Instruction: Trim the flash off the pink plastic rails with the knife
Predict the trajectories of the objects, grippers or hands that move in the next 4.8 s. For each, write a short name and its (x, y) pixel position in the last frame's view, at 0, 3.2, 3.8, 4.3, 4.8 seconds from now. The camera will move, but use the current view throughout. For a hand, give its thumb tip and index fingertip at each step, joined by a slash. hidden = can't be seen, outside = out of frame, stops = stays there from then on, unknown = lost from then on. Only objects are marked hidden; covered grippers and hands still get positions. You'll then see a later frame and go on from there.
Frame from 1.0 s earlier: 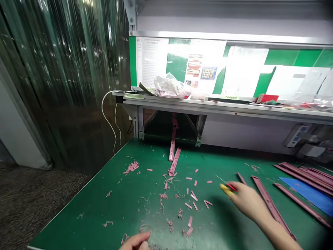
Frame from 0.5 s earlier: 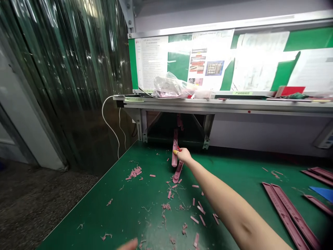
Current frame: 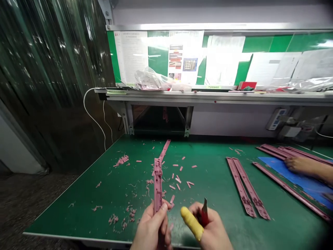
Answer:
red-handled knife: (204, 213) hidden (163, 240) (191, 173) (168, 196)
pink plastic rail: (158, 189) (145, 240) (146, 236) (159, 234) (154, 232)
left hand: (169, 201)/(172, 207) (147, 207)/(150, 205) (149, 206)/(153, 199) (156, 224)/(160, 215) (156, 227)/(155, 215)
right hand: (175, 216)/(183, 224) outside (164, 246)/(160, 232) (190, 183)/(184, 176) (157, 213)/(165, 202)

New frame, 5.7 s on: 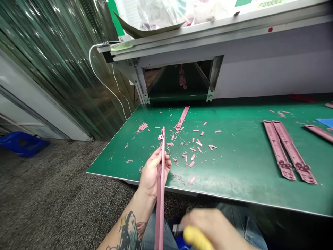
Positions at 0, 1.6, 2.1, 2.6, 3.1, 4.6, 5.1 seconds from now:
red-handled knife: (178, 228) (189, 164) (181, 221) (177, 201) (212, 195) (189, 197) (190, 201)
pink plastic rail: (161, 191) hidden (135, 166) (113, 170) (145, 171) hidden (144, 173)
right hand: (189, 222)/(181, 226) (192, 167)/(190, 175) (179, 226)/(175, 227) (184, 207)/(179, 210) (186, 202)/(191, 209) (193, 194)/(197, 203) (188, 202)/(195, 200)

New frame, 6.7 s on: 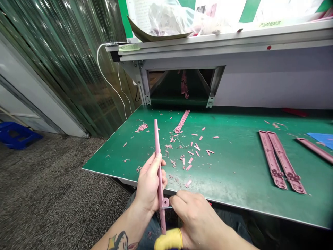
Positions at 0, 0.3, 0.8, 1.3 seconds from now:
red-handled knife: (172, 207) (199, 208) (172, 241) (172, 223)
right hand: (159, 247)/(176, 217) (169, 233)/(176, 236) outside/(171, 244) (176, 239)/(168, 218)

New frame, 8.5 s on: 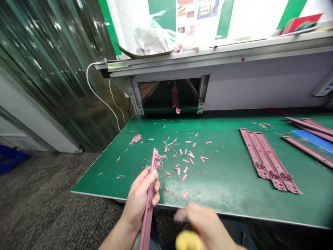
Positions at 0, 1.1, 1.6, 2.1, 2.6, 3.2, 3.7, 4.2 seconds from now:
red-handled knife: (185, 222) hidden (172, 184) hidden hidden (164, 219) (174, 225) (194, 198)
pink plastic rail: (149, 201) (145, 213) (162, 218) (130, 207) (73, 187) (65, 237) (98, 183) (141, 204)
left hand: (156, 168)/(158, 162) (149, 162)/(151, 157) (160, 206)/(162, 197) unknown
right hand: (175, 244)/(173, 221) outside (162, 213)/(175, 196) unknown

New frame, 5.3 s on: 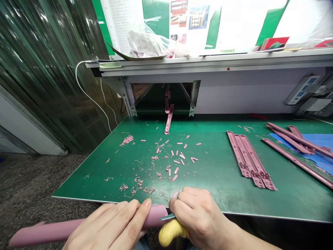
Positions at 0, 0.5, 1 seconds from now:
pink plastic rail: (91, 226) (99, 225) (106, 225)
right hand: (177, 216)/(181, 224) (169, 211)/(177, 218) (166, 205)/(174, 210)

